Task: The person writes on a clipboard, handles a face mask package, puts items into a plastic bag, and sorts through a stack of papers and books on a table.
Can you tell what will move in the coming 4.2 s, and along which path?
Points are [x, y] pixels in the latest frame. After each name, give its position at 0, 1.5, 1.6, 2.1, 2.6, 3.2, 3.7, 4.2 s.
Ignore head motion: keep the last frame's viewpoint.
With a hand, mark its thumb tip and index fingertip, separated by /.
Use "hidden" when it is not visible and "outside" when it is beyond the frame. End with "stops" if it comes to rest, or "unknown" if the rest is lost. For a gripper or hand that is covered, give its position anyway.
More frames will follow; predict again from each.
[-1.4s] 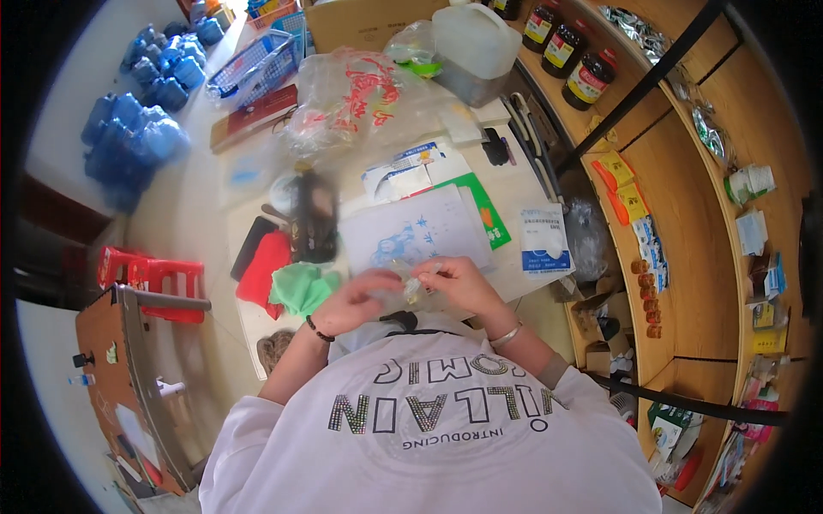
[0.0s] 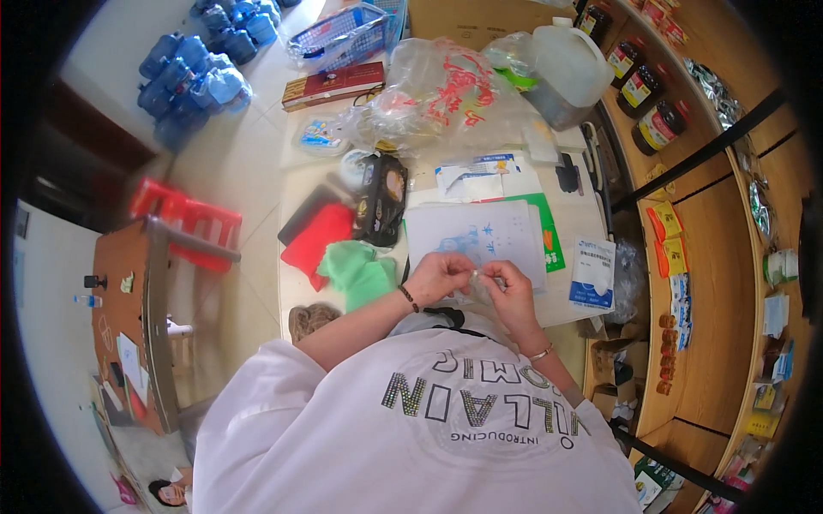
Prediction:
small clear plastic pouch: [478, 287] [499, 265] [499, 266] [497, 267] [500, 274] [559, 269] [585, 278] [603, 232]
black printed packet: [382, 198] [354, 223] [329, 224] [280, 178] [302, 156] [314, 142] stops
stack of white notebooks and papers with green folder: [478, 240] [478, 240] [478, 240] [478, 240] [478, 240] [478, 240] [505, 236] [526, 212]
left hand: [468, 276]/[472, 273] [332, 221]/[331, 206] [308, 223]/[311, 209] [262, 184]/[266, 180] [282, 157]/[290, 160] [423, 228]/[424, 208] [468, 236]/[470, 198] [478, 237]/[487, 226]
right hand: [485, 279]/[488, 272] [512, 280]/[525, 258] [513, 284]/[529, 259] [510, 293]/[528, 265] [512, 291]/[532, 265] [568, 274]/[565, 267] [595, 277]/[592, 272] [614, 229]/[610, 226]

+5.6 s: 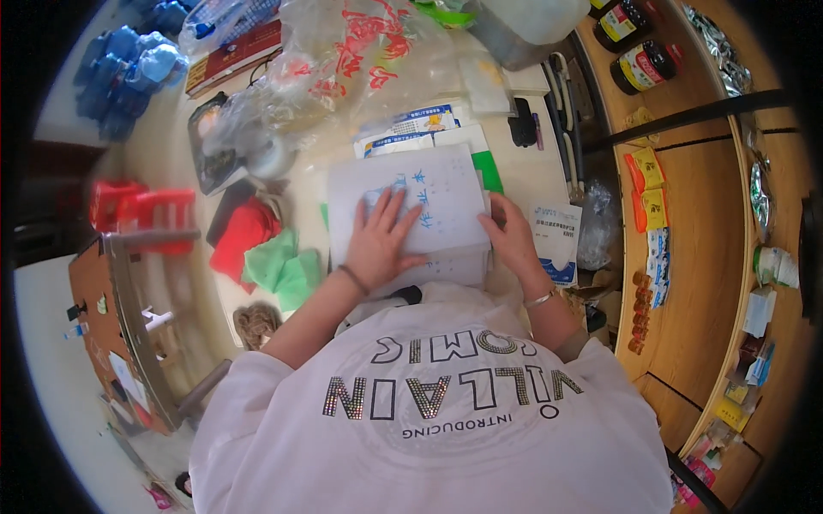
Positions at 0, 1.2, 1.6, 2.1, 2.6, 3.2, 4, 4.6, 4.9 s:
stack of white notebooks and papers with green folder: [408, 216] [418, 210] [416, 206] [416, 209] [409, 223] [400, 247] [418, 257] [428, 230] [418, 229]
blue and white printed leaflet: [408, 128] [408, 128] [408, 128] [408, 128] [417, 134] [417, 155] [431, 150] stops
left hand: [415, 255]/[417, 207] [409, 264]/[422, 230] [425, 281]/[438, 234] [373, 246]/[338, 217] [352, 232]/[331, 224] [340, 271]/[333, 245] [353, 269]/[346, 251] [349, 302]/[344, 289] [330, 281]/[324, 270]
right hand: [482, 219]/[493, 197] [488, 222]/[497, 207] [481, 212]/[488, 197] [491, 187]/[514, 185] [480, 218]/[480, 206] [481, 265]/[490, 231] [490, 265]/[500, 237] [498, 240]/[503, 225] [510, 208]/[523, 193]

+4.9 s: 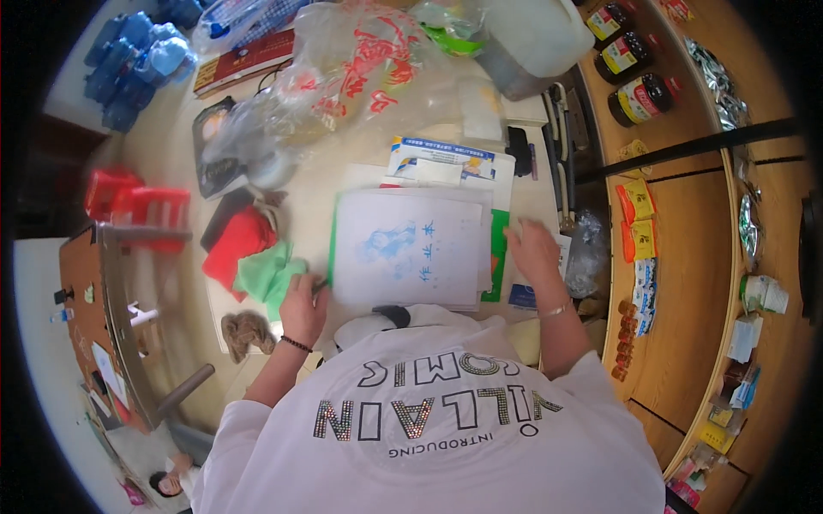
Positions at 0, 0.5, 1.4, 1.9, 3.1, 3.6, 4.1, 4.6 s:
blue and white printed leaflet: [442, 161] [456, 147] [451, 137] [438, 134] [423, 148] [419, 175] [422, 170] [405, 186]
left hand: [324, 291]/[318, 279] [421, 209]/[407, 156] [409, 217]/[415, 189] [398, 227]/[404, 209] [391, 219]/[400, 207] [393, 218]/[399, 203] [393, 219]/[401, 206] [395, 217]/[403, 208]
right hand: [505, 232]/[519, 219] [479, 163]/[481, 155] [478, 160]/[476, 149] [482, 166]/[481, 156] [455, 164]/[452, 153] [438, 186]/[434, 181] [434, 170]/[430, 157] [434, 196]/[428, 190]

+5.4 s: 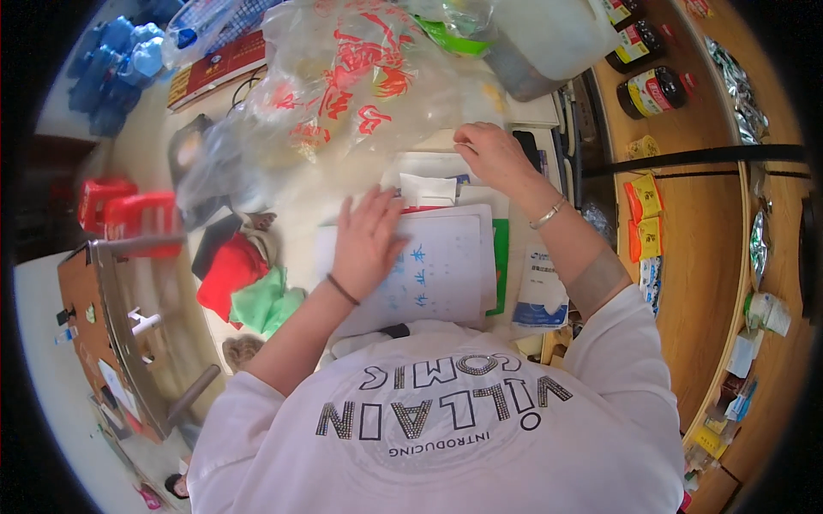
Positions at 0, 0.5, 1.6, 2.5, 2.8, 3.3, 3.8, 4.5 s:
stack of white notebooks and papers with green folder: [413, 267] [420, 267] [413, 257] [404, 272] [398, 249] [402, 242] [399, 237] [418, 297]
blue and white printed leaflet: [450, 182] [450, 182] [452, 162] [452, 180] hidden hidden hidden hidden
blue and white KN95 mask package: [541, 288] [541, 288] [541, 288] [541, 288] [541, 288] [554, 282] [550, 271] [519, 416]
left hand: [406, 252]/[409, 209] [386, 268]/[365, 230] [347, 255]/[341, 239] [343, 283]/[335, 267] [343, 272]/[332, 262] [342, 267]/[331, 259] [335, 263]/[311, 249] [497, 425]/[507, 406]
right hand: [458, 155]/[460, 150] [495, 173]/[502, 156] [477, 231]/[505, 216] [479, 271]/[511, 246] [467, 256]/[484, 232] [527, 303]/[548, 293] [544, 295]/[557, 294] [526, 436]/[528, 427]

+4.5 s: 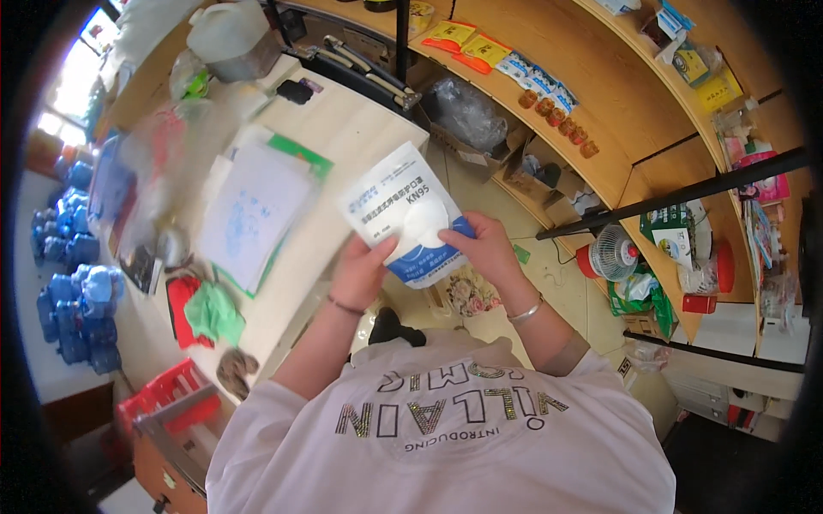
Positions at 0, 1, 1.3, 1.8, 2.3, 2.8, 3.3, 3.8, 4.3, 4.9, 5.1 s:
blue and white KN95 mask package: [408, 217] [603, 326] [600, 327] [563, 317] [579, 304] [565, 373] [512, 380] [608, 339] [685, 344] [773, 372] hidden
left hand: [388, 241]/[385, 220] [557, 329]/[551, 299] [537, 331]/[537, 310] [508, 330]/[508, 314] [518, 328]/[517, 312] [534, 376]/[535, 357] [491, 386]/[486, 371] [556, 324]/[561, 303] [644, 336]/[649, 323] [717, 334]/[718, 329] [750, 317]/[751, 313]
right hand: [448, 231]/[446, 225] [607, 336]/[602, 318] [602, 327]/[595, 321] [575, 334]/[570, 319] [564, 325]/[555, 319] [566, 369]/[568, 360] [536, 372]/[529, 363] [600, 346]/[598, 334] [674, 355]/[674, 342] [763, 380]/[766, 377] unknown

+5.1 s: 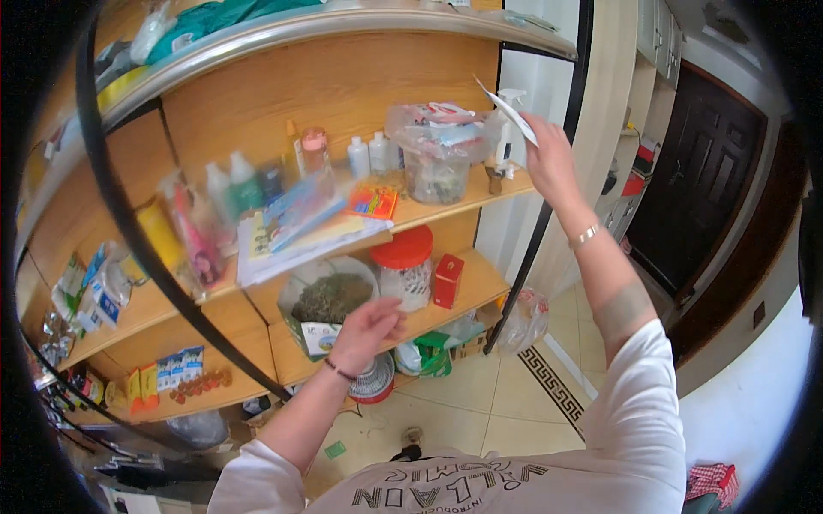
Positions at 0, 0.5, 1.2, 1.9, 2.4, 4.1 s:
blue and white KN95 mask package: [507, 112] [428, 111] [453, 106] [423, 389] outside hidden
clear tub with plastic bag of packets: [438, 154] [437, 154] [462, 144] [448, 400] outside hidden
left hand: [395, 320]/[399, 305] [409, 151]/[413, 155] [427, 146]/[431, 149] [452, 431]/[425, 420] outside unknown
right hand: [532, 143]/[525, 119] [436, 133]/[433, 120] [466, 128]/[457, 118] [488, 406]/[463, 396] outside unknown

